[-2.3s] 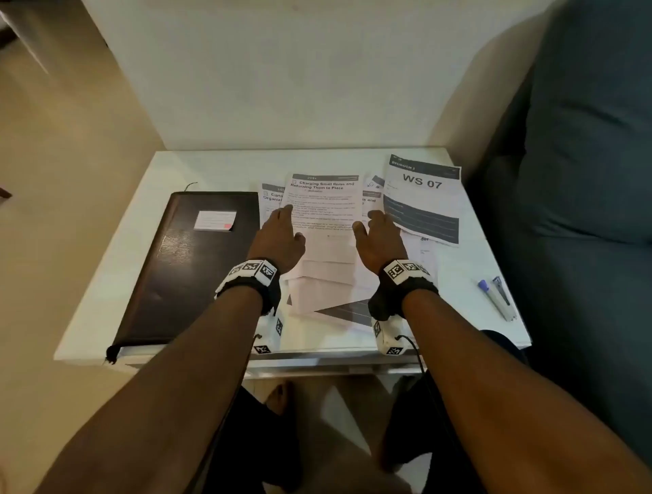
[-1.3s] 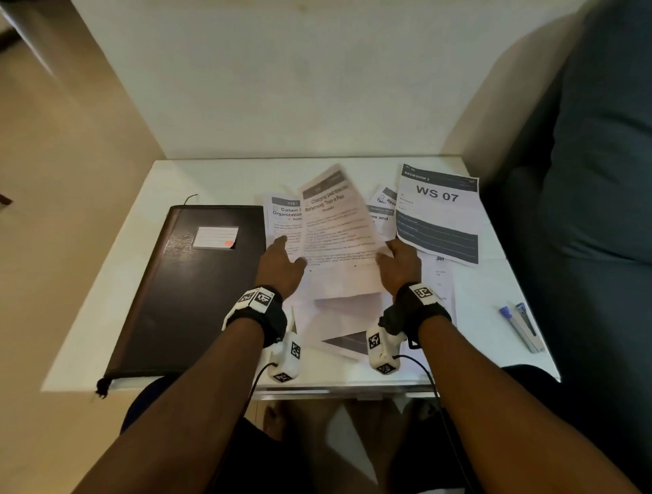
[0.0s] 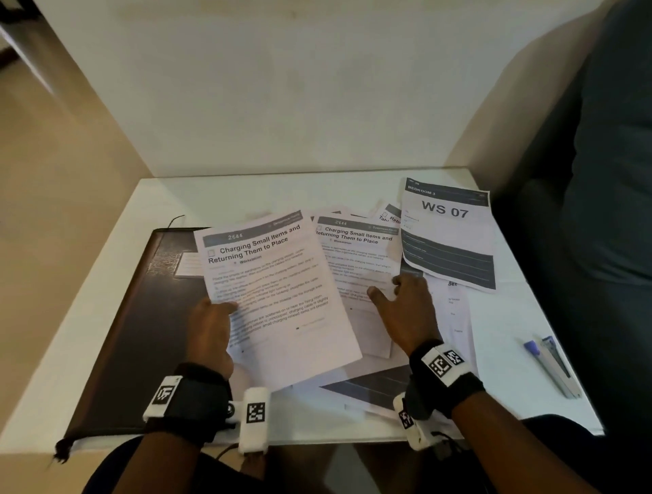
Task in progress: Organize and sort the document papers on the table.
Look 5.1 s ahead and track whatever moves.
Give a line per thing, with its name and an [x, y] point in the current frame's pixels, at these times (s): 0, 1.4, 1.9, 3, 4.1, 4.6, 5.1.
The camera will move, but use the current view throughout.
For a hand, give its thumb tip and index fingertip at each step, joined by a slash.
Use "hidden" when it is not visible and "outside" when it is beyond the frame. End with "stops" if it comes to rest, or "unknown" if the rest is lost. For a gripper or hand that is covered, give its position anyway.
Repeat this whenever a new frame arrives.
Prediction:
Charging Small Items sheet: [277, 297] [275, 292] [251, 302] [254, 312] [263, 333] [264, 298] [295, 302]
Charging Small Items sheet: [357, 280] [346, 276] [284, 295] hidden hidden hidden hidden
Curtain Tie-back sheet: [270, 257] [270, 257] [270, 257] [358, 306] hidden [284, 248] hidden
Mouthwash Refill sheet: hidden hidden hidden hidden [315, 304] [315, 304] [329, 298]
left hand: [237, 304]/[241, 299] [243, 303]/[248, 292] [240, 307]/[241, 298] [214, 326]/[219, 307] [233, 323]/[243, 308] [240, 309]/[243, 297] [258, 318]/[252, 287]
right hand: [371, 286]/[388, 280] [380, 287]/[371, 275] [313, 307]/[293, 296] [385, 299]/[400, 282] [310, 351]/[309, 318] [335, 328]/[318, 320] [340, 342]/[334, 336]

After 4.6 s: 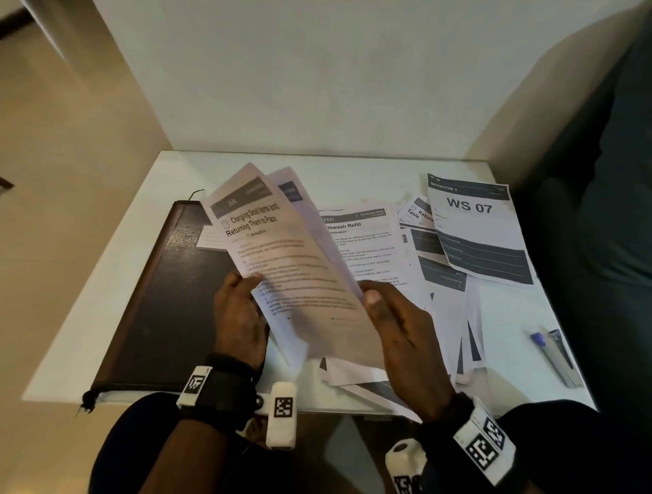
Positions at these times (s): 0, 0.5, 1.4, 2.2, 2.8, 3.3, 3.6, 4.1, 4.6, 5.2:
Charging Small Items sheet: [290, 270] [319, 276] [270, 273] [274, 281] [276, 301] [296, 269] [296, 271] [299, 272] [308, 267] [305, 270]
Mouthwash Refill sheet: [367, 263] [363, 268] [360, 273] [326, 271] hidden hidden hidden hidden hidden hidden
Shoe Rack Organization sheet: hidden hidden hidden [374, 262] [374, 262] [374, 262] [374, 262] [382, 260] [400, 244] [391, 264]
left hand: [263, 281]/[265, 271] [282, 289]/[277, 260] [256, 294]/[257, 277] [267, 293]/[268, 273] [267, 290]/[271, 279] [265, 290]/[263, 266] [264, 292]/[261, 268] [270, 293]/[256, 265] [276, 292]/[262, 267] [274, 296]/[263, 273]
right hand: [364, 299]/[346, 292] [361, 316]/[357, 309] [381, 301]/[420, 281] [379, 305]/[374, 286] [345, 339]/[344, 311] [416, 270]/[401, 275] [386, 298]/[419, 282] [395, 294]/[407, 287] [430, 280]/[431, 239] [402, 291]/[403, 290]

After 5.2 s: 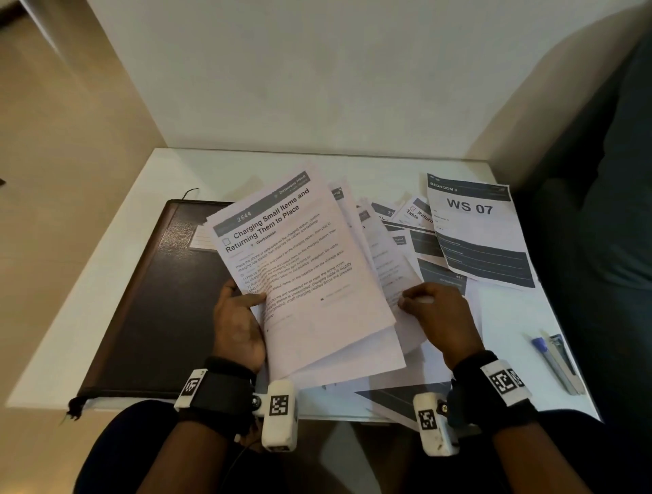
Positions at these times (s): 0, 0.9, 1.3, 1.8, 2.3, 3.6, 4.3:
Charging Small Items sheet: [301, 271] [297, 260] [310, 227] [360, 264] [352, 268] [242, 268] [262, 279]
Shoe Rack Organization sheet: [389, 273] [337, 199] [418, 206] hidden hidden hidden hidden
Dishwasher Loading sheet: [405, 250] [405, 250] [405, 250] [405, 250] [405, 250] [378, 305] [381, 311]
left hand: [268, 299]/[257, 275] [268, 291]/[264, 270] [277, 259]/[251, 228] [313, 278]/[294, 252] [303, 281]/[273, 246] [255, 288]/[266, 281] [284, 292]/[284, 284]
right hand: [401, 294]/[401, 293] [377, 307]/[367, 286] [414, 271]/[391, 264] [391, 297]/[402, 256] [390, 292]/[396, 261] [393, 314]/[428, 297] [411, 294]/[411, 284]

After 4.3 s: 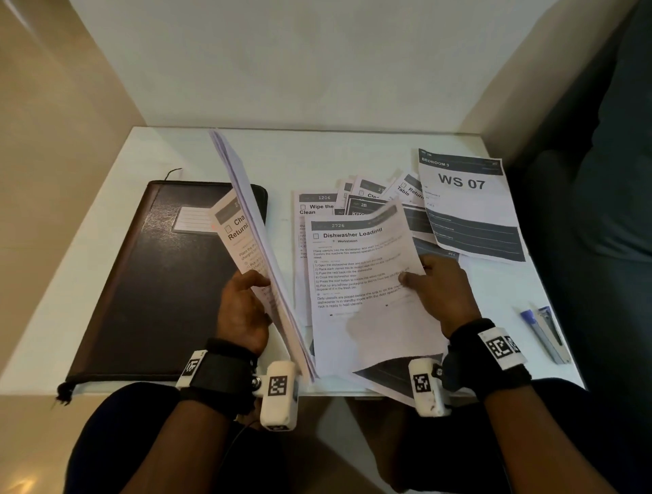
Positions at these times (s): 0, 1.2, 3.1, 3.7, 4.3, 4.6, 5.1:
Charging Small Items sheet: [250, 260] hidden [325, 233] [315, 231] [262, 204] [239, 198] [220, 191]
Dishwasher Loading sheet: [369, 287] [310, 265] hidden hidden hidden hidden hidden
WS 11 kitchen sheets: [433, 255] [433, 255] [433, 255] [433, 255] [433, 255] [392, 303] [382, 311]
right hand: [401, 271]/[402, 261] [326, 265]/[319, 248] [395, 233]/[387, 232] [376, 244]/[371, 237] [445, 219]/[438, 211] [392, 253]/[403, 213] [382, 265]/[392, 213]

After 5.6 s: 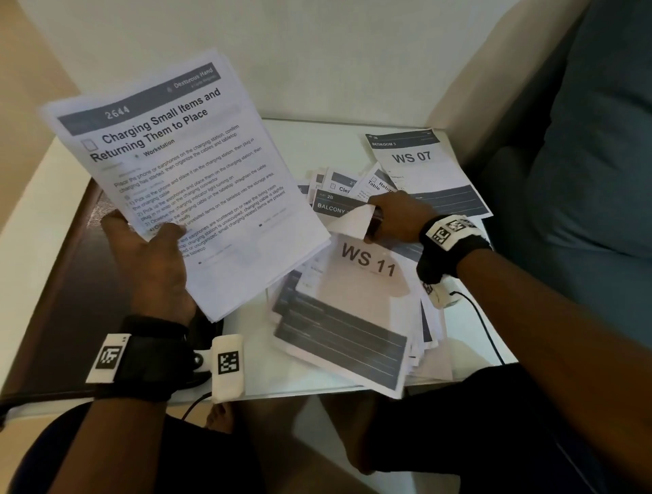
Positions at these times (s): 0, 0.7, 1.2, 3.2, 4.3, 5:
Charging Small Items sheet: [196, 186] [191, 187] [204, 187] [188, 190] [149, 180] [161, 185]
WS 11 kitchen sheets: [351, 300] [438, 177] [393, 154] stops
WS 13 balcony sheet: [331, 209] [331, 209] [357, 270] [440, 200] stops
WS 15 bunch of sheets: hidden hidden hidden [334, 283] [357, 202] [329, 235]
left hand: [184, 225]/[145, 199] [181, 226]/[145, 205] [194, 224]/[170, 213] [176, 224]/[143, 206] [138, 224]/[95, 210] [154, 226]/[111, 212]
right hand: [367, 237]/[370, 220] [471, 188]/[473, 194] [401, 253]/[432, 246] [346, 243]/[350, 201] [403, 185]/[405, 182] [372, 238]/[383, 206]

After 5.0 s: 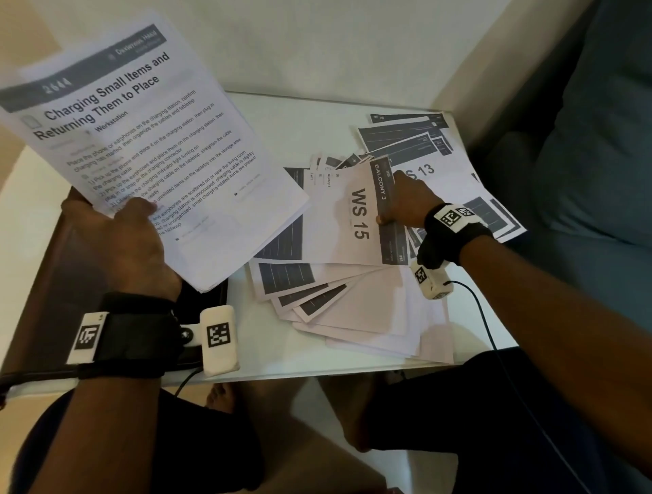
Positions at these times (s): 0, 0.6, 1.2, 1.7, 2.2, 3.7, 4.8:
Charging Small Items sheet: [163, 158] [176, 156] [178, 155] [173, 156] [111, 136] [190, 181] [216, 204]
WS 15 bunch of sheets: [334, 216] [464, 149] [437, 173] stops
Organize Napkins sheet: hidden [349, 254] [345, 255] [335, 276] [336, 268] [426, 183] [431, 185]
Return Dining Chairs sheet: hidden hidden hidden [338, 178] [338, 178] [338, 178] [347, 249]
left hand: [156, 201]/[111, 185] [170, 198]/[140, 189] [167, 189]/[139, 183] [164, 194]/[123, 182] [119, 199]/[66, 180] [175, 216]/[156, 184] [181, 232]/[160, 206]
right hand: [377, 221]/[389, 187] [476, 188]/[476, 186] [373, 267]/[415, 259] [362, 274]/[390, 247] [354, 261]/[394, 235] [398, 174]/[415, 161] [386, 245]/[398, 239]

